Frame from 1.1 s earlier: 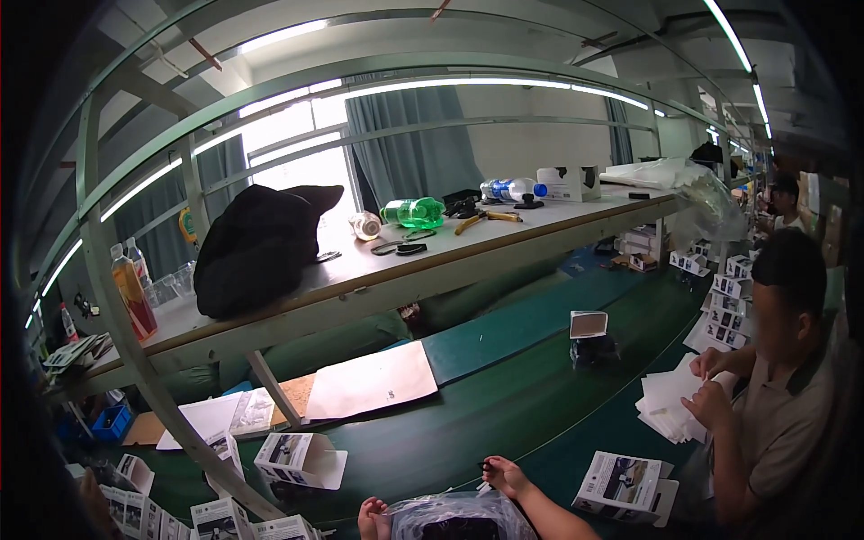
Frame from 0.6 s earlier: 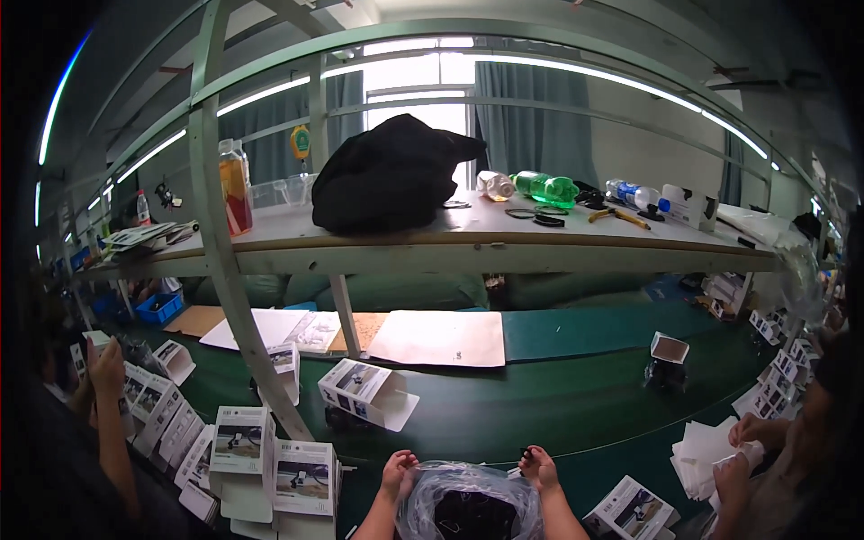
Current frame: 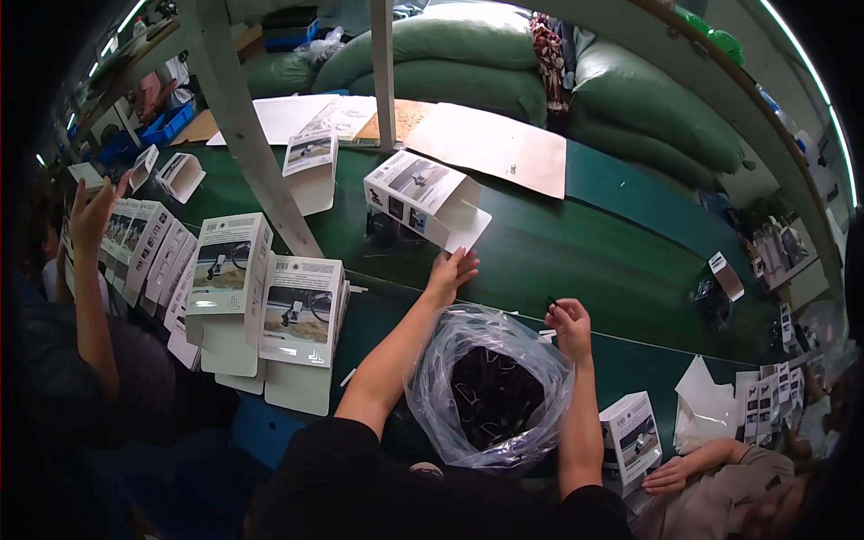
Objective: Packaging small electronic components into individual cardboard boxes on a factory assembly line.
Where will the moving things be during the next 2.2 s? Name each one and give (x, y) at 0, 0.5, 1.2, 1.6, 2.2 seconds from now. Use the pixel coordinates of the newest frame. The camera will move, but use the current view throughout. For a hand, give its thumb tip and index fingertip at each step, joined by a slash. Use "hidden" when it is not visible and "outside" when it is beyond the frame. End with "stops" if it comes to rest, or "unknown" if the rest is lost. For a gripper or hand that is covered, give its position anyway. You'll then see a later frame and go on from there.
white printed cardboard box: (424, 198) (443, 199) (478, 217) (481, 206) (505, 220)
small black clip component: (553, 302) (456, 246) (472, 246) (495, 244) (495, 244)
left hand: (463, 249)/(466, 252) (427, 264)/(434, 255) (441, 269)/(444, 264) (443, 241)/(443, 243) (449, 258)/(449, 260)
right hand: (561, 309)/(562, 302) (473, 257)/(467, 252) (492, 279)/(484, 277) (479, 393)/(475, 382) (490, 378)/(482, 367)

